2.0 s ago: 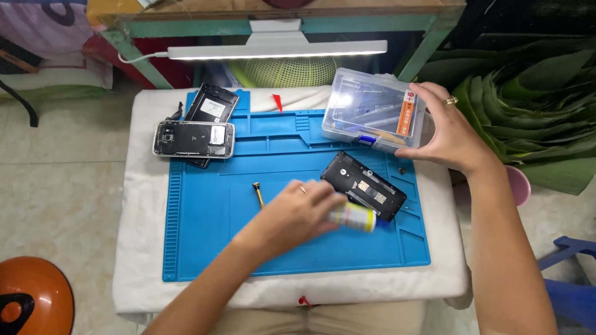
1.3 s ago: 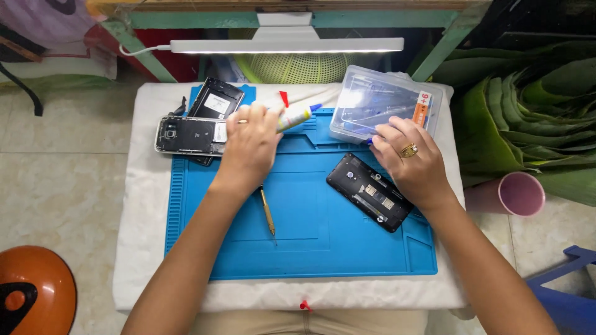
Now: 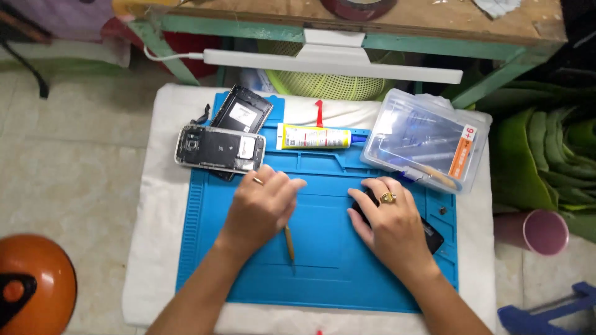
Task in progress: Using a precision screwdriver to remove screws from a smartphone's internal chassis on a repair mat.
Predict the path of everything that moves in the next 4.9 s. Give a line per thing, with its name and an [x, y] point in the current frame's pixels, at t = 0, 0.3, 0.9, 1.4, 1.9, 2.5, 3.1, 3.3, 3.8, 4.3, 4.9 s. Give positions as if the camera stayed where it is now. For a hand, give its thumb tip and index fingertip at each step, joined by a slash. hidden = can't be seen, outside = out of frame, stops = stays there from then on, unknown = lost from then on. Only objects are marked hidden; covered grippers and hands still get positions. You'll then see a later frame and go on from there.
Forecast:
silver-edged smartphone chassis: [220, 149] [220, 149] [222, 151] [260, 194] [315, 236] [310, 234] [330, 240] [330, 240] [330, 240] [325, 226] [332, 225]
black smartphone with two SIM slots: [400, 219] [400, 219] [400, 219] [400, 219] [400, 219] [400, 219] [400, 219] [395, 222] [424, 227] [426, 233] [426, 233]
brass precision screwdriver: [289, 239] [289, 239] [289, 239] [333, 202] [321, 206] [259, 198] [284, 187] [282, 186] [284, 186] [274, 186] [225, 151]
left hand: [294, 188]/[302, 184] [236, 158]/[245, 152] [215, 180]/[227, 133] [252, 216]/[266, 173] [326, 232]/[311, 209] [269, 187]/[260, 173] [283, 191]/[276, 151] [282, 189]/[280, 153] [289, 193]/[284, 163] [283, 186]/[271, 154] [238, 139]/[245, 132]
right hand: [354, 208]/[353, 192] [350, 216]/[350, 196] [284, 243]/[301, 230] [342, 201]/[342, 201] [328, 208]/[329, 203] [296, 250]/[306, 206] [348, 241]/[352, 208] [393, 252]/[401, 216] [426, 253]/[434, 209] [310, 240]/[310, 199] [420, 144]/[454, 123]

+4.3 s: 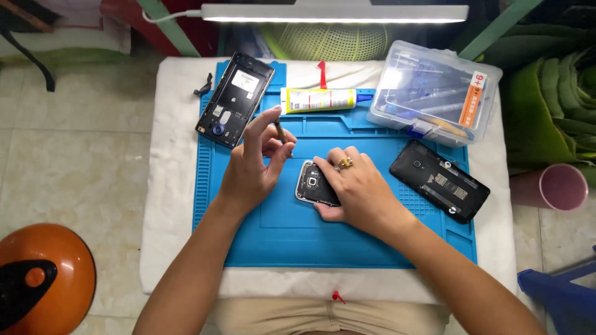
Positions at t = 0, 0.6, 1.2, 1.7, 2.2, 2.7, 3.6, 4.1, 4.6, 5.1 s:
brass precision screwdriver: [281, 136] [230, 106] [225, 45] [225, 44] [270, 133] [297, 148] [307, 153] [314, 154] stops
left hand: [291, 144]/[277, 108] [242, 97]/[249, 93] [236, 13]/[247, 23] [237, 15]/[250, 23] [282, 129]/[285, 133] [308, 154]/[297, 127] [314, 159]/[318, 131] [311, 159]/[322, 134] [312, 157]/[327, 133] [311, 160]/[322, 135]
right hand: [321, 205]/[319, 162] [429, 79]/[464, 58] [444, 7]/[439, 8] [450, 8]/[435, 8] [323, 201]/[332, 159] [320, 201]/[322, 159] stops

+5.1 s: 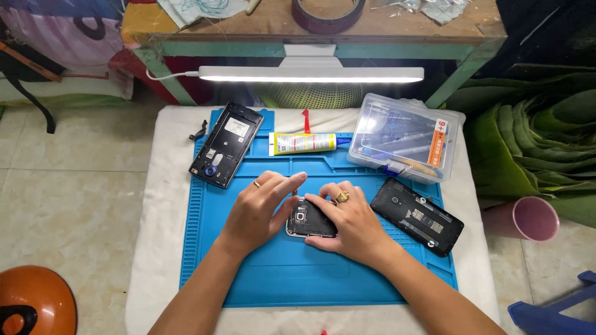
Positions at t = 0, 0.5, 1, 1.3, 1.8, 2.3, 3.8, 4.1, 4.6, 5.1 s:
brass precision screwdriver: [296, 191] [295, 193] [296, 191] [295, 192] [294, 189] [294, 191] [258, 192] [258, 191] [267, 207] [264, 201]
left hand: [295, 197]/[304, 175] [296, 196]/[305, 174] [295, 195]/[306, 172] [294, 196]/[306, 174] [295, 195]/[304, 170] [294, 196]/[303, 173] [242, 175]/[267, 212] [271, 197]/[270, 210] [255, 191]/[279, 227] [252, 187]/[274, 180]

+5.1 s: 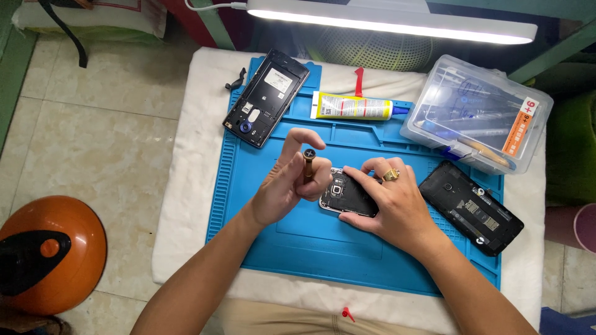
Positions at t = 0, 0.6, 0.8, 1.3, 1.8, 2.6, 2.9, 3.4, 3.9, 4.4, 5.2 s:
brass precision screwdriver: [308, 170] [307, 165] [309, 167] [318, 182] [317, 174] [306, 151] [312, 149] [325, 156] [337, 163] [338, 167] [341, 163]
left hand: [297, 153]/[322, 148] [298, 152]/[318, 158] [302, 160]/[324, 166] [344, 202]/[328, 194] [334, 183]/[334, 182] [299, 138]/[306, 137] [326, 152]/[311, 114] [337, 167]/[330, 136] [338, 172]/[356, 147] [345, 172]/[355, 152] [342, 168]/[356, 146]

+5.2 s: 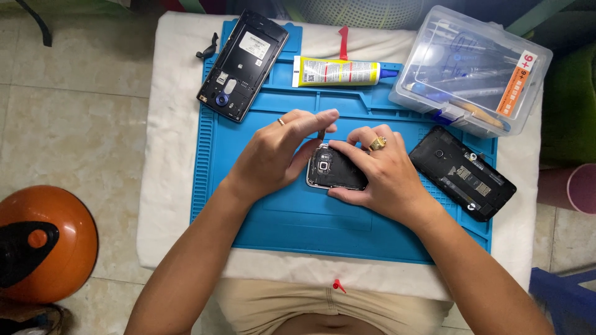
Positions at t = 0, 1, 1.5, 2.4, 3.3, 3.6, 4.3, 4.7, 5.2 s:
brass precision screwdriver: [322, 132] [321, 133] [321, 134] [321, 130] [342, 182] [342, 182] [341, 179] [343, 177] [347, 180]
left hand: [325, 138]/[337, 112] [324, 141]/[333, 111] [324, 141]/[335, 112] [319, 138]/[331, 107] [338, 181]/[333, 164] [339, 179]/[327, 164] [337, 178]/[327, 165] [342, 184]/[326, 165] [358, 204]/[335, 170]
right hand: [329, 189]/[332, 144] [328, 189]/[331, 144] [328, 189]/[331, 143] [328, 189]/[331, 143] [373, 153]/[357, 148] [369, 152]/[361, 148] [370, 152]/[362, 150] [369, 150]/[364, 146] [372, 153]/[373, 146]

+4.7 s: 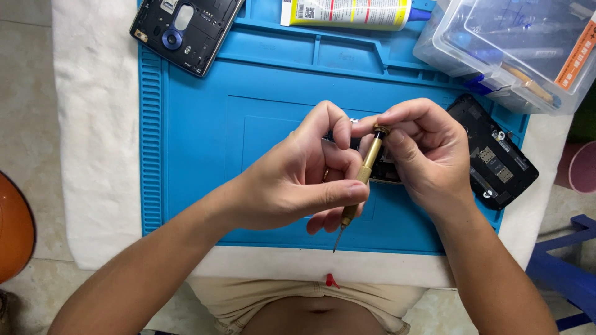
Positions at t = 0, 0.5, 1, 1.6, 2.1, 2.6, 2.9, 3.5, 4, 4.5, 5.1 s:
clear plastic tool box: [514, 42] [514, 42] [514, 42] [514, 42] [514, 42] [514, 42] [540, 27] [589, 22] outside outside outside
brass precision screwdriver: [363, 179] [367, 181] [366, 182] [368, 180] [332, 132] [300, 126] [305, 102] [318, 123] stops
second brass precision screwdriver: hidden hidden hidden hidden hidden hidden hidden hidden hidden [573, 84] [487, 170]
left hand: [364, 192]/[336, 157] [376, 211]/[347, 162] [374, 211]/[348, 164] [370, 213]/[349, 166] [317, 115]/[350, 106] [283, 94]/[324, 106] [304, 97]/[309, 88] [520, 84]/[533, 82] [514, 75]/[468, 59] [552, 92]/[573, 86] [445, 136]/[450, 139]
right hand: [393, 131]/[383, 125] [396, 137]/[397, 125] [398, 143]/[393, 126] [399, 148]/[400, 126] [399, 135]/[391, 133] [497, 119]/outside [548, 105]/outside outside outside [565, 95]/outside [524, 194]/[560, 188]

